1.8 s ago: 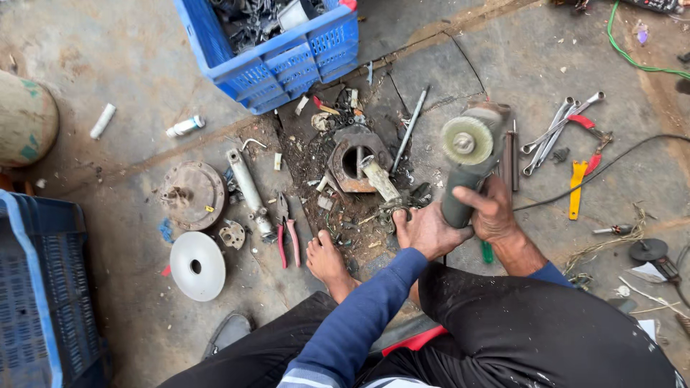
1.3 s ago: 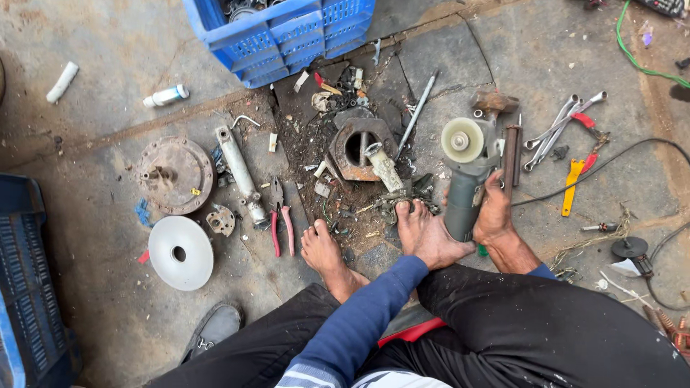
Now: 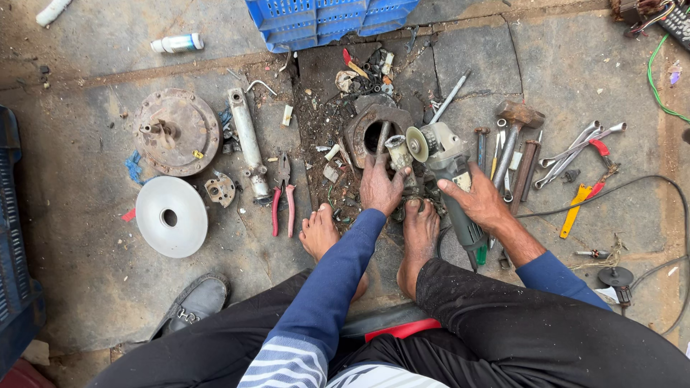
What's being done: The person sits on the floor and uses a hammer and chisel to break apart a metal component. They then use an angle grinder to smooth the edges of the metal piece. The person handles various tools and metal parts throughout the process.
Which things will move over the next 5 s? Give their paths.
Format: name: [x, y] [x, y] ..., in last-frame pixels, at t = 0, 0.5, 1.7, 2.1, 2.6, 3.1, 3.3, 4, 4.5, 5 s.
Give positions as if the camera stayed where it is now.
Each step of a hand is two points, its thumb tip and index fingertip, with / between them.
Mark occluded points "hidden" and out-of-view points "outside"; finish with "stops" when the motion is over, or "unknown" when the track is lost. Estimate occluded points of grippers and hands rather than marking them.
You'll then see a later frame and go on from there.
angle grinder: [454, 181] [457, 176] [462, 174] [462, 174] [462, 174] [462, 173] [464, 174] stops
metal tube with dark ragged base: [402, 163] [399, 160] [410, 170] [411, 170] [413, 170] stops
left hand: [408, 168]/[388, 155] [409, 167]/[385, 158] [404, 158]/[391, 131] [404, 159]/[405, 127] [406, 159]/[406, 134] stops
right hand: [441, 182]/[460, 165] [442, 178]/[469, 159] [445, 177]/[474, 158] [445, 177]/[471, 163] [445, 179]/[473, 164] [444, 180]/[471, 162] [446, 180]/[473, 163] [446, 182]/[474, 164] [446, 184]/[478, 165] [448, 184]/[480, 163]

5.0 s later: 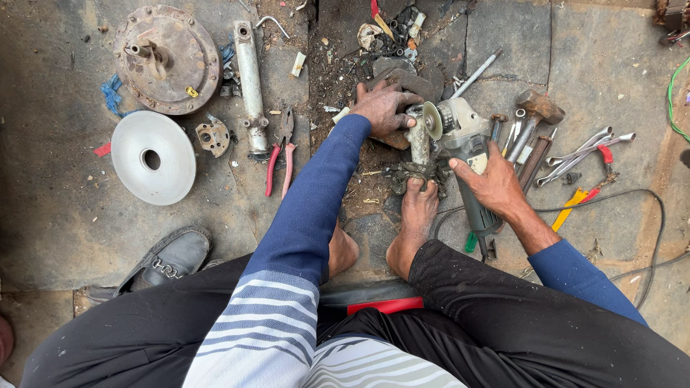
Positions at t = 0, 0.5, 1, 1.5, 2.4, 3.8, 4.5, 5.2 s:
angle grinder: [471, 160] [471, 158] [470, 157] [470, 158] [471, 158] [493, 158] [493, 159] [466, 153]
metal tube with dark ragged base: [419, 142] [420, 142] [419, 142] [420, 142] [421, 141] [407, 130] [404, 125] [405, 131]
left hand: [414, 127]/[419, 102] [415, 128]/[420, 104] [414, 128]/[419, 103] [415, 128]/[419, 102] [416, 126]/[421, 101] [426, 158]/[400, 150] [425, 158]/[399, 150] [429, 159]/[407, 152]
right hand: [452, 164]/[486, 147] [451, 162]/[481, 150] [451, 163]/[479, 151] [450, 164]/[483, 147] [451, 165]/[486, 146] [483, 162]/[494, 147] [483, 162]/[500, 147] [451, 157]/[485, 135]

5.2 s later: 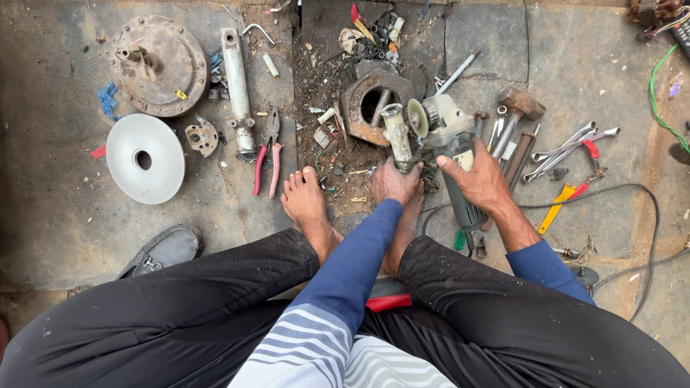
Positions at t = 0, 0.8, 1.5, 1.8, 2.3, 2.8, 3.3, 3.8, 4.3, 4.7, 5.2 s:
metal tube with dark ragged base: [399, 138] [407, 138] [409, 137] stops
left hand: [422, 165]/[401, 159] [429, 168]/[410, 164] [430, 166]/[411, 163] [431, 166]/[405, 161] [432, 165]/[411, 162] stops

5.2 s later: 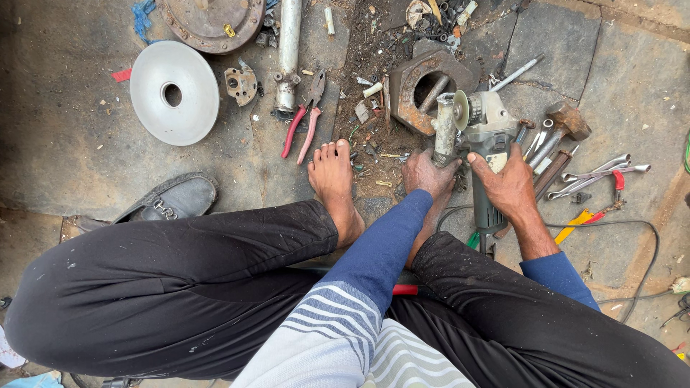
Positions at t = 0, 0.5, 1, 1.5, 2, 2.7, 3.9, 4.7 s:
angle grinder: [489, 154] [488, 156] [488, 159] [488, 161] [486, 158] [487, 160] [504, 168] [509, 175]
left hand: [458, 164]/[440, 158] [459, 164]/[439, 160] [460, 164]/[438, 160] [459, 162]/[439, 157] [458, 163]/[439, 157] [459, 162]/[437, 156] [445, 163]/[425, 152] [441, 156]/[419, 149]
right hand: [471, 158]/[501, 151] [471, 159]/[504, 150] [470, 160]/[505, 151] [469, 163]/[503, 153] [468, 160]/[503, 151] [469, 162]/[498, 157] [496, 167]/[506, 158] [500, 175]/[514, 165]

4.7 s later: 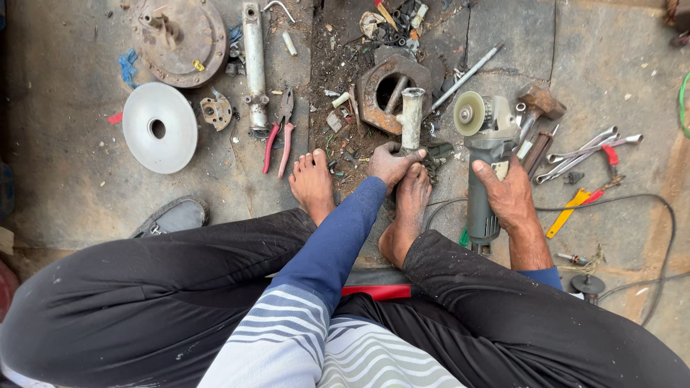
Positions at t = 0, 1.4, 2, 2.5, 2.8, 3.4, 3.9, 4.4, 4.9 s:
angle grinder: [488, 163] [460, 154] [461, 151] [461, 144] [462, 142] [470, 157] [499, 150] [491, 155] [495, 157]
red-handled pliers: [282, 124] [282, 124] [282, 124] [282, 124] [282, 124] [282, 124] [282, 124] [281, 123] [303, 132]
left hand: [424, 154]/[405, 151] [429, 168]/[406, 152] [430, 170]/[407, 153] [430, 170]/[408, 154] [430, 170]/[408, 154] [429, 168]/[405, 151] [353, 166]/[336, 155] [286, 150]/[270, 143] [307, 147]/[297, 150]
right hand: [474, 163]/[495, 152] [446, 156]/[483, 145] [447, 154]/[482, 143] [448, 149]/[468, 141] [445, 145]/[470, 134] [457, 158]/[471, 148] [489, 151]/[495, 143] [485, 154]/[490, 145] [487, 156]/[492, 149]

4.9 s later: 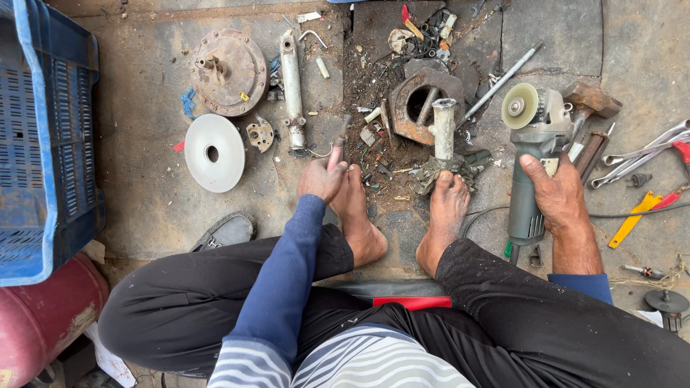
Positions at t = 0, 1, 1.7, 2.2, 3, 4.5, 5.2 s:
angle grinder: [535, 160] [533, 167] [530, 170] [499, 168] [494, 159] [484, 156] [508, 156]
red-handled pliers: [337, 149] [406, 80] [414, 78] [414, 80] [412, 78] [406, 88] [406, 86]
left hand: [345, 163]/[337, 167] [388, 95]/[373, 87] [408, 89]/[429, 43] [411, 87]/[415, 37] [395, 83]/[412, 44] [400, 101]/[406, 53] [400, 95]/[408, 53]
right hand: [524, 158]/[533, 152] [520, 165]/[536, 159] [518, 169]/[531, 163] [490, 168]/[505, 159] [482, 160]/[506, 155] [473, 155]/[502, 153] [495, 155]/[524, 154]

